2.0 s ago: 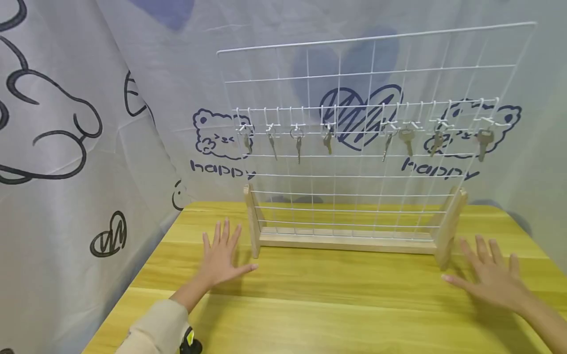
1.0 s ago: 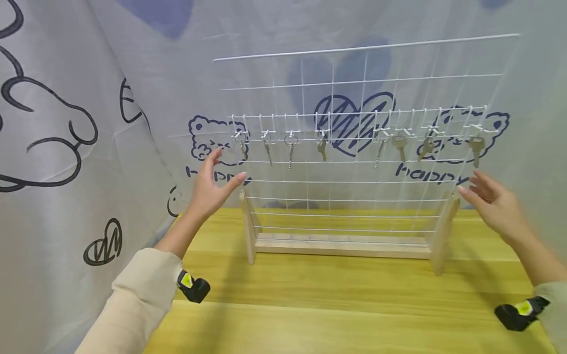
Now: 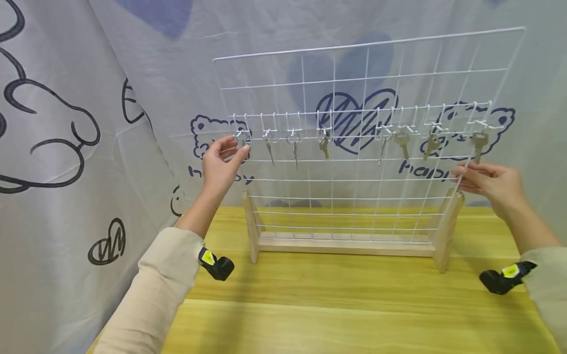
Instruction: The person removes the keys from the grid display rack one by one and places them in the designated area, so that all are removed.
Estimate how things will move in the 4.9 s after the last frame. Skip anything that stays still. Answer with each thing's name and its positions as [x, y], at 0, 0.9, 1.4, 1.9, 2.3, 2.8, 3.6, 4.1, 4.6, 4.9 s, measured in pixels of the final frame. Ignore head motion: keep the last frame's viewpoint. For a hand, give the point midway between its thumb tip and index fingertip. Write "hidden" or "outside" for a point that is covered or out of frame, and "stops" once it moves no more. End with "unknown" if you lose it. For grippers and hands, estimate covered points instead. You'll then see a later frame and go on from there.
silver key with ring: [245, 146] [243, 149] [243, 150] [239, 152] [238, 155] [245, 172] [263, 235] [281, 284] [273, 292] [266, 289]
left hand: [242, 145] [242, 143] [238, 143] [234, 143] [231, 146] [239, 164] [259, 224] [275, 269] [269, 277] [265, 276]

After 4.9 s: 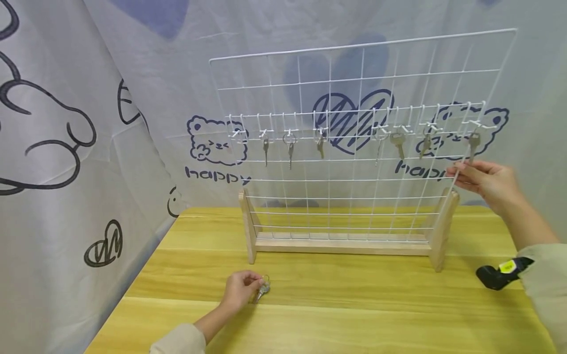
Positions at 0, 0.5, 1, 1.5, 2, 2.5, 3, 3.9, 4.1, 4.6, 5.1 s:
left hand: [262, 277] [261, 277] [260, 278] [258, 279] [259, 276] [258, 252] [256, 213] [263, 148] [265, 144] [265, 142] [260, 143]

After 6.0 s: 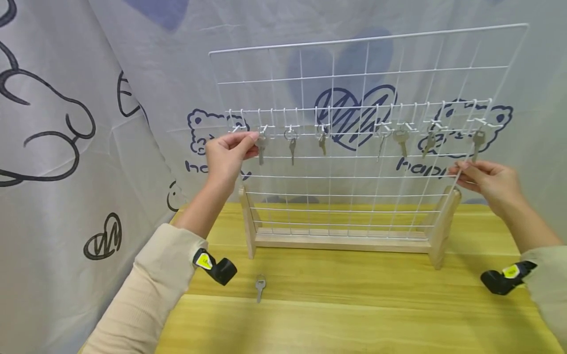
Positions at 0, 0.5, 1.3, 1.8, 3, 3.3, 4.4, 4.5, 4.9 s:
silver key with ring: [261, 147] [265, 164] [270, 206] [276, 235] [281, 284] [281, 286] [286, 293] stops
left hand: [257, 138] [261, 156] [266, 194] [271, 223] [275, 271] [277, 274] [279, 278] stops

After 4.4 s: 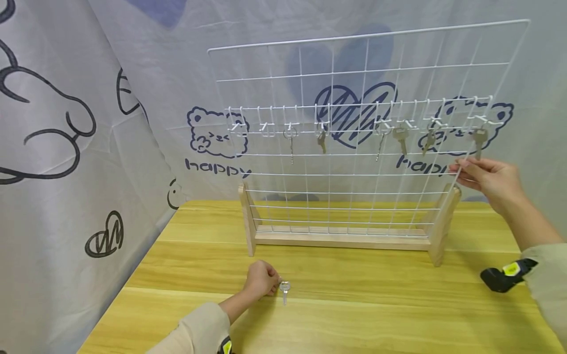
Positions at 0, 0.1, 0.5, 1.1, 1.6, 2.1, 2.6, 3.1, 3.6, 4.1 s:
left hand: [279, 276] [279, 275] [280, 274] [278, 265] [283, 227] [278, 196] [276, 166] [282, 143] [290, 140] [291, 142]

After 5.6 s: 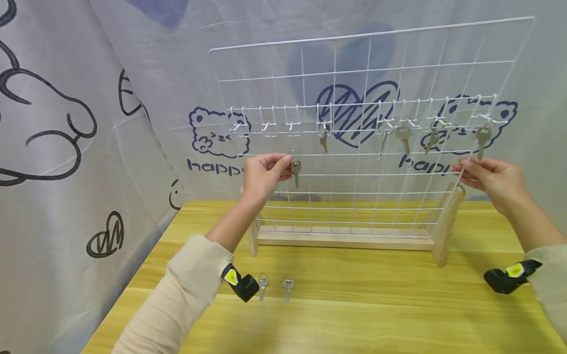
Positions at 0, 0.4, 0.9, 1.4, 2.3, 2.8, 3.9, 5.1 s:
silver key with ring: [296, 170] [302, 195] [305, 212] [306, 236] [314, 278] [313, 284] [314, 289] [314, 290]
left hand: [289, 159] [296, 184] [298, 200] [299, 224] [308, 262] [307, 267] stops

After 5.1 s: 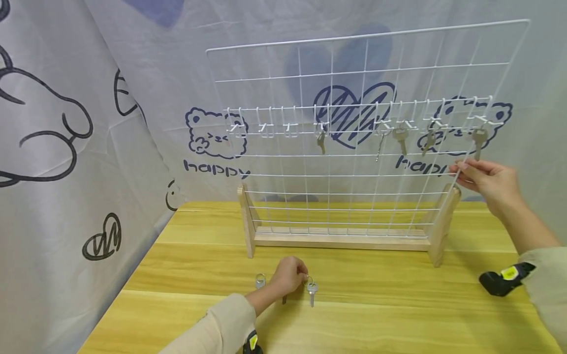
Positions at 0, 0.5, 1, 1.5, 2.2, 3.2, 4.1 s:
silver key with ring: [321, 143] [321, 143] [321, 143] [321, 143] [321, 143] [323, 144] [331, 148]
left hand: [304, 271] [309, 249] [309, 217] [313, 179] [309, 143] [316, 140] [321, 144]

